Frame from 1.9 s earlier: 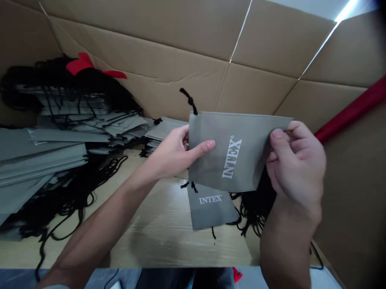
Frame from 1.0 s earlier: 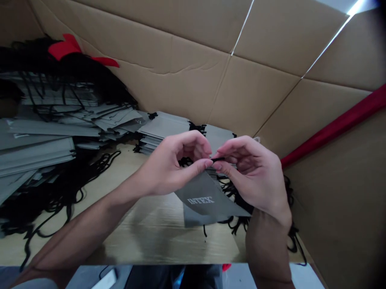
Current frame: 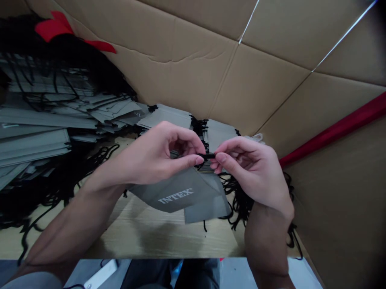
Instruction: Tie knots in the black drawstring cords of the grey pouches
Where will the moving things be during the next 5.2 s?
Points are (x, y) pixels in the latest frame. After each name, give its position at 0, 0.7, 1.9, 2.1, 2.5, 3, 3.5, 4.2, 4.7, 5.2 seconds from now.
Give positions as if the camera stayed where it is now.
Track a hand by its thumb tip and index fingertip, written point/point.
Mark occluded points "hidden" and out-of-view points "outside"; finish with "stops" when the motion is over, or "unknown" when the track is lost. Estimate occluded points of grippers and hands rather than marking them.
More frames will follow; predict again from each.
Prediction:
grey INTEX drawstring pouch: (174, 191) (133, 195) (156, 192) (156, 192) (155, 193) (155, 194) (159, 193) (190, 175) (196, 180) (205, 181)
grey INTEX drawstring pouch: (206, 204) (201, 203) (198, 190) (198, 190) (197, 190) (199, 198) (208, 196) stops
left hand: (207, 161)/(205, 164) (158, 167)/(161, 173) (178, 159)/(186, 167) (179, 160)/(186, 168) (182, 162)/(185, 168) (181, 163)/(187, 170) (188, 160)/(191, 163) (207, 152)/(205, 147) (209, 147)/(214, 144) (203, 157)/(207, 159)
right hand: (214, 156)/(216, 156) (176, 182)/(178, 177) (196, 167)/(197, 172) (194, 168)/(197, 171) (194, 168)/(198, 171) (195, 171)/(198, 164) (204, 163)/(199, 164) (212, 151)/(207, 150) (215, 149)/(210, 148) (216, 156)/(213, 157)

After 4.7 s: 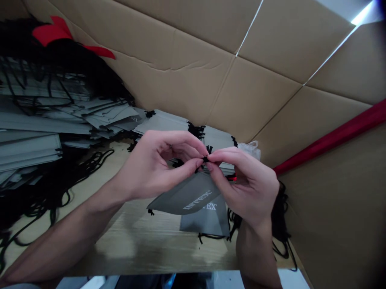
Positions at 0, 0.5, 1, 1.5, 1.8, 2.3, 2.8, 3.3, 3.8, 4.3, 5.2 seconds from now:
grey INTEX drawstring pouch: (192, 196) (200, 196) (193, 192) (188, 201) (180, 205) (181, 213) (192, 194) (193, 213) (185, 196) (175, 199) (158, 215)
left hand: (205, 162)/(210, 160) (199, 170)/(203, 173) (197, 170)/(197, 178) (200, 173)/(203, 175) (199, 175)/(198, 181) (203, 176)/(200, 180) unknown
right hand: (212, 162)/(206, 163) (213, 169)/(209, 172) (209, 172)/(206, 174) (212, 175)/(210, 172) (211, 179)/(208, 177) (208, 179)/(208, 176) (211, 176)/(209, 179) (213, 173)/(214, 173) (217, 168)/(220, 167) (206, 181)/(208, 169) (195, 191)/(201, 177)

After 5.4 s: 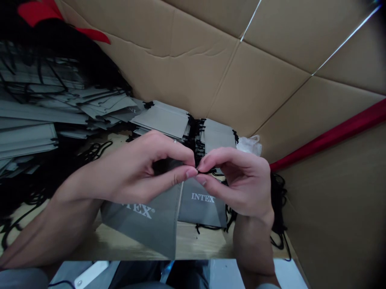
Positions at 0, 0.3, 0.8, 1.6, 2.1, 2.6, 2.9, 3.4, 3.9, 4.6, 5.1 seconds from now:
grey INTEX drawstring pouch: (145, 209) (133, 222) (151, 202) (151, 201) (180, 192) (170, 203) (147, 214) (141, 216) (140, 213) (146, 197) (160, 188)
left hand: (195, 173)/(182, 188) (197, 178)/(180, 193) (189, 165)/(180, 178) (192, 165)/(184, 180) (186, 163)/(190, 169) (199, 166)/(200, 171) (183, 176)/(176, 186) (178, 178)/(174, 193) (176, 174)/(172, 189) (182, 159)/(180, 169) (189, 144)/(187, 152)
right hand: (193, 183)/(199, 173) (195, 188)/(205, 173) (202, 173)/(207, 155) (191, 178)/(195, 165) (196, 169)/(197, 165) (202, 169)/(202, 170) (197, 175)/(201, 174) (195, 181)/(202, 169) (197, 178)/(197, 176) (196, 172)/(202, 142) (199, 177)/(207, 182)

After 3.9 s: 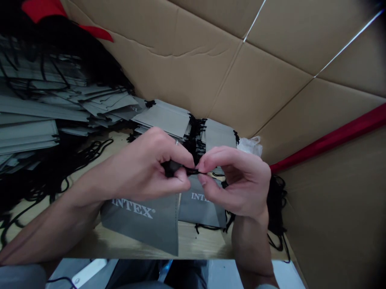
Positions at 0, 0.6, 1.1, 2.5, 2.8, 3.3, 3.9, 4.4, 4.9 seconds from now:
grey INTEX drawstring pouch: (142, 210) (147, 195) (161, 187) (195, 198) (193, 204) (188, 200) (200, 182) (210, 195) hidden
left hand: (178, 173)/(173, 188) (184, 157)/(181, 168) (191, 143)/(188, 151) (211, 163)/(213, 161) (210, 162)/(211, 160) (212, 168)/(210, 162) (213, 168)/(215, 168) (224, 182)/(230, 183) (223, 182)/(225, 185)
right hand: (198, 177)/(200, 175) (198, 171)/(205, 141) (200, 176)/(208, 182) (218, 160)/(216, 151) (218, 161)/(216, 159) (212, 167)/(216, 156) (219, 171)/(218, 170) (232, 181)/(230, 181) (233, 180)/(230, 179)

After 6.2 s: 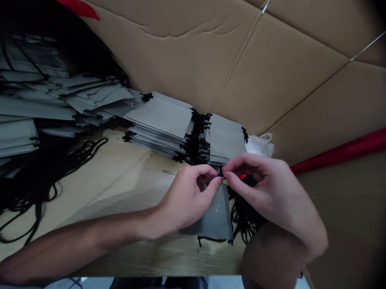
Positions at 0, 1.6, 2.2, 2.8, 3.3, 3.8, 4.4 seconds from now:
grey INTEX drawstring pouch: (211, 209) hidden (146, 217) stops
grey INTEX drawstring pouch: (208, 227) (205, 209) (202, 196) (193, 190) (195, 193) (191, 192) (189, 193)
right hand: (228, 175)/(225, 178) (188, 180)/(188, 179) (197, 157)/(194, 152) (193, 149)/(191, 150) (191, 152)/(189, 152) (192, 153)/(193, 149) (192, 150)/(191, 150)

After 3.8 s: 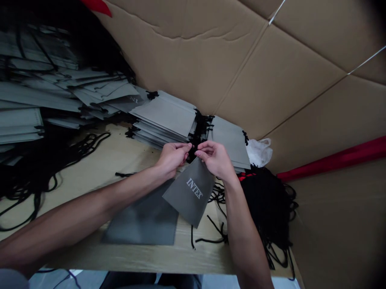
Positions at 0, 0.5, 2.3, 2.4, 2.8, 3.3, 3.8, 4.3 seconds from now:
grey INTEX drawstring pouch: (191, 191) (189, 192) (189, 193) (189, 193) (191, 190) (193, 185) (191, 184) (191, 180)

